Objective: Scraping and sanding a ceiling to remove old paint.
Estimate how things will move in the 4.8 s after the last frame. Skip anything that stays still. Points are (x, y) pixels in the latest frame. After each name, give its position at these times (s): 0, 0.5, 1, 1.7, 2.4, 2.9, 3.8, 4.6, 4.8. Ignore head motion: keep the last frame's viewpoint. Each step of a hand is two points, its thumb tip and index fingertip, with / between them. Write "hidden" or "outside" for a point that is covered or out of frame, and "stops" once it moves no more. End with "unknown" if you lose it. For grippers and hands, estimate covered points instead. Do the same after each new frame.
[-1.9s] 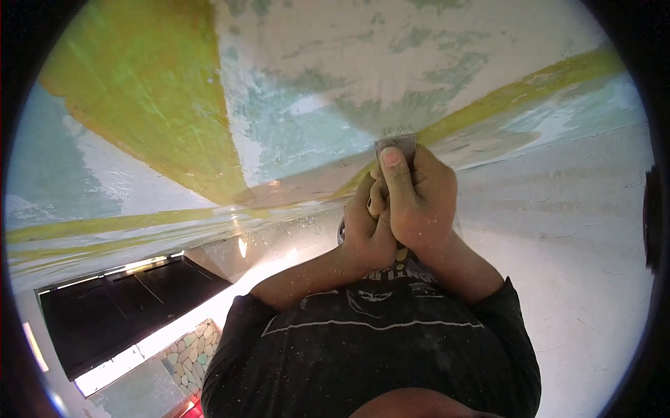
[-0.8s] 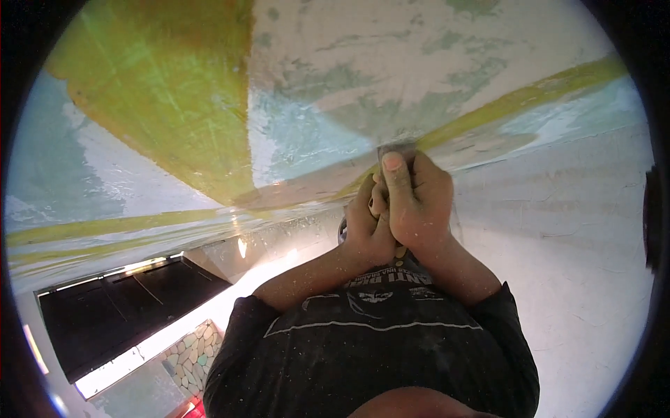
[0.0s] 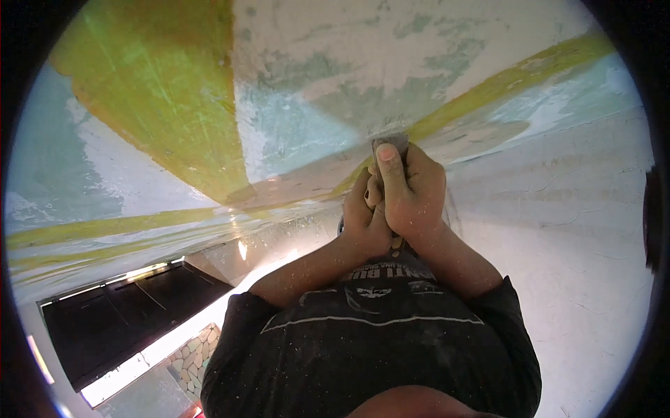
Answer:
metal paint scraper with yellow and black handle: (388, 155) (392, 155) (394, 164) (392, 161) (401, 152) (395, 149) (373, 205) (297, 189) (269, 194)
rolled beige sandpaper: (368, 195) (373, 195) (369, 205) (367, 203) (371, 194) (369, 193) hidden (366, 186) (427, 138)
left hand: (396, 186)/(393, 175) (394, 187)/(395, 174) (388, 194)/(388, 177) (391, 192)/(388, 178) (388, 187)/(389, 178) (388, 183)/(390, 168) (399, 245)/(374, 176) (354, 213)/(343, 175) (320, 206)/(313, 192)
right hand: (383, 146)/(377, 163) (386, 143)/(380, 166) (386, 154)/(379, 174) (383, 148)/(380, 168) (390, 138)/(384, 160) (387, 141)/(381, 164) (417, 173)/(389, 163) (367, 199)/(378, 156) (405, 155)/(465, 111)

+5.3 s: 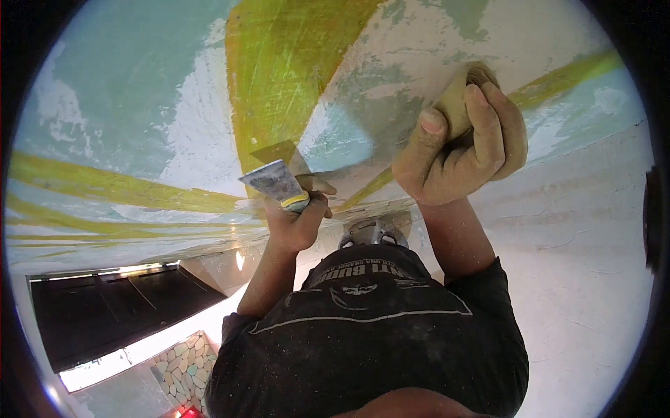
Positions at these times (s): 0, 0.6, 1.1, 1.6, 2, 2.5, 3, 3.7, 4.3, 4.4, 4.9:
rolled beige sandpaper: (461, 102) (456, 104) (438, 110) (409, 140) (413, 149) (412, 153) (403, 156) (411, 108) (457, 66) (442, 102) (440, 114)
left hand: (317, 199)/(325, 191) (315, 204)/(321, 203) (309, 202)/(318, 191) (309, 196)/(320, 187) (297, 202)/(312, 194) (295, 204)/(310, 196) (295, 206)/(309, 198) (292, 206)/(303, 195) (290, 205)/(304, 197) (289, 206)/(305, 197) (296, 207)/(306, 197)
right hand: (419, 116)/(457, 95) (419, 110)/(451, 89) (416, 137)/(447, 94) (404, 150)/(415, 115) (405, 161)/(415, 135) (409, 163)/(427, 134) (387, 168)/(393, 139) (391, 140)/(401, 90) (382, 127)/(370, 79) (386, 146)/(384, 108) (402, 147)/(401, 114)

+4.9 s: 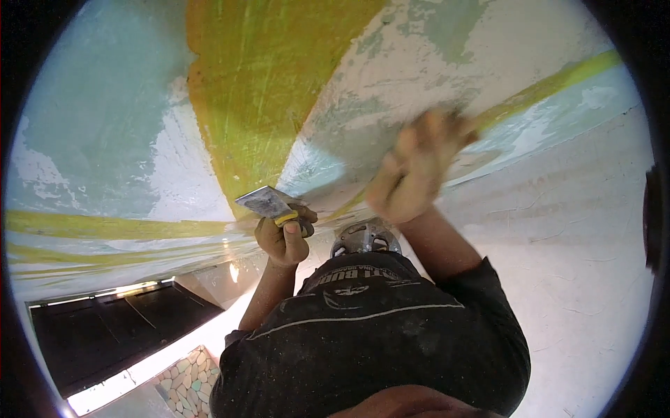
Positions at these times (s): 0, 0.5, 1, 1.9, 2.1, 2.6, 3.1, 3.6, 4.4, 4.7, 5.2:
metal paint scraper with yellow and black handle: (276, 211) (277, 210) (276, 210) (274, 206) (280, 205) (341, 190) (407, 177) (427, 193) (411, 184) (422, 181) (426, 175)
rolled beige sandpaper: (424, 131) (458, 105) (450, 96) (407, 140) (386, 153) (395, 244) (402, 220) (386, 234) (381, 206) (393, 204) (392, 200)
left hand: (289, 224)/(298, 212) (288, 223)/(297, 212) (288, 221)/(296, 210) (287, 220)/(295, 207) (293, 225)/(302, 212) (358, 220)/(362, 197) (431, 251)/(391, 185) (414, 252)/(401, 200) (404, 207)/(390, 187) (416, 208)/(405, 184) (414, 204)/(407, 182)
right hand: (388, 164)/(386, 134) (405, 135)/(407, 101) (400, 135)/(399, 98) (379, 158)/(377, 151) (376, 178)/(378, 162) (395, 261)/(391, 222) (414, 234)/(406, 187) (439, 190)/(423, 186) (427, 148)/(411, 146) (438, 137)/(413, 136) (446, 133)/(421, 134)

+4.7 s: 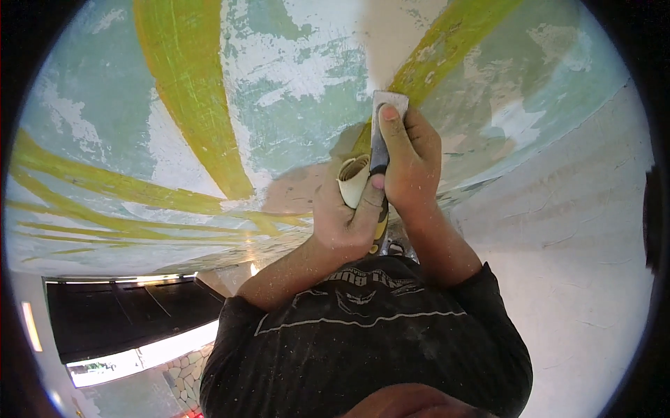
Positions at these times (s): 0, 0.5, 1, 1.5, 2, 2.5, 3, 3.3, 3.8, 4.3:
metal paint scraper with yellow and black handle: (381, 157) (383, 151) (383, 156) (385, 163) (389, 153) (392, 138) (383, 162) (384, 160) (386, 161) (385, 151)
rolled beige sandpaper: (354, 180) (355, 177) (360, 182) (364, 188) (364, 183) (364, 168) (366, 192) (366, 190) (367, 190) (361, 181)
left hand: (376, 182)/(367, 162) (376, 180)/(371, 161) (379, 185)/(377, 166) (383, 187)/(380, 172) (388, 184)/(384, 166) (389, 174)/(386, 156) (386, 192)/(385, 175) (384, 190)/(382, 173) (391, 190)/(385, 171) (383, 182)/(381, 164)
right hand: (388, 114)/(372, 118) (391, 107)/(377, 115) (389, 114)/(377, 125) (389, 116)/(381, 131) (396, 104)/(382, 120) (397, 91)/(383, 109) (388, 116)/(377, 128) (387, 115)/(379, 135) (389, 115)/(377, 133) (387, 105)/(373, 123)

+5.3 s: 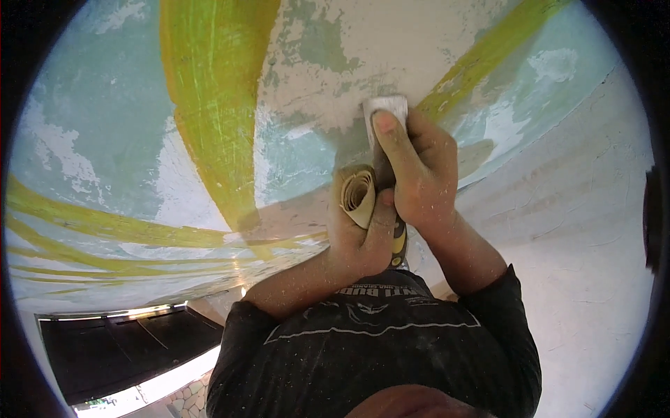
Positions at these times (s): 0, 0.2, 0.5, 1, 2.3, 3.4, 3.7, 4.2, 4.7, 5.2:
metal paint scraper with yellow and black handle: (384, 167) (396, 185) (399, 177) (403, 179) (399, 174) (402, 175) (399, 175) (396, 172) (399, 155) (391, 170)
rolled beige sandpaper: (358, 196) (370, 208) (378, 194) (383, 206) (378, 198) (380, 187) (377, 191) (374, 188) (375, 167) (369, 188)
left hand: (387, 195)/(380, 171) (388, 209)/(381, 191) (394, 198)/(387, 184) (399, 203)/(397, 189) (393, 205)/(392, 189) (393, 194)/(395, 171) (392, 194)/(391, 183) (387, 193)/(389, 176) (386, 181)/(388, 162) (382, 193)/(383, 176)
right hand: (385, 118)/(377, 139) (407, 144)/(387, 149) (408, 135)/(389, 150) (414, 129)/(401, 164) (411, 130)/(394, 168) (412, 118)/(397, 156) (411, 119)/(395, 155) (408, 120)/(390, 155) (411, 105)/(392, 139) (399, 122)/(381, 150)

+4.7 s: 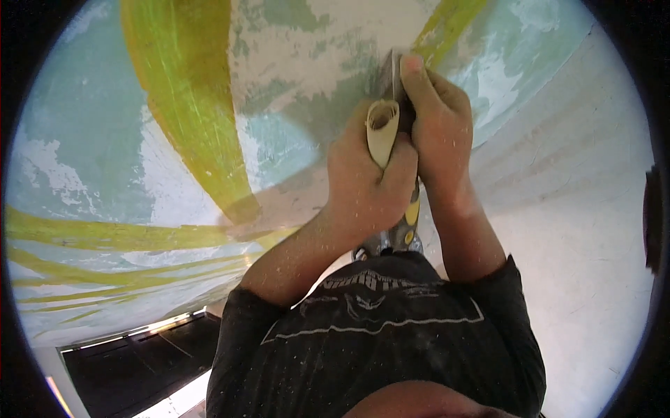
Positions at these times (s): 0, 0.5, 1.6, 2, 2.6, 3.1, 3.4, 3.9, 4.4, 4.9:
metal paint scraper with yellow and black handle: (405, 115) (399, 133) (389, 145) (396, 142) (395, 139) (381, 157) (374, 153) (370, 172) (308, 185) (265, 203)
rolled beige sandpaper: (382, 131) (379, 154) (370, 169) (380, 168) (375, 164) (360, 180) (352, 181) (359, 176) (345, 174) (391, 66)
left hand: (396, 143)/(395, 124) (393, 157)/(391, 140) (388, 164)/(383, 150) (396, 164)/(393, 149) (396, 162)/(391, 147) (377, 177)/(367, 158) (375, 189)/(356, 158) (383, 206)/(363, 160) (350, 228)/(353, 166) (316, 211)/(305, 158)
right hand: (410, 61)/(395, 101) (400, 81)/(385, 114) (386, 93)/(377, 123) (385, 88)/(385, 120) (387, 87)/(382, 114) (386, 145)/(366, 144) (383, 153)/(358, 143) (383, 148)/(376, 123) (338, 201)/(346, 153) (361, 87)/(407, 45)

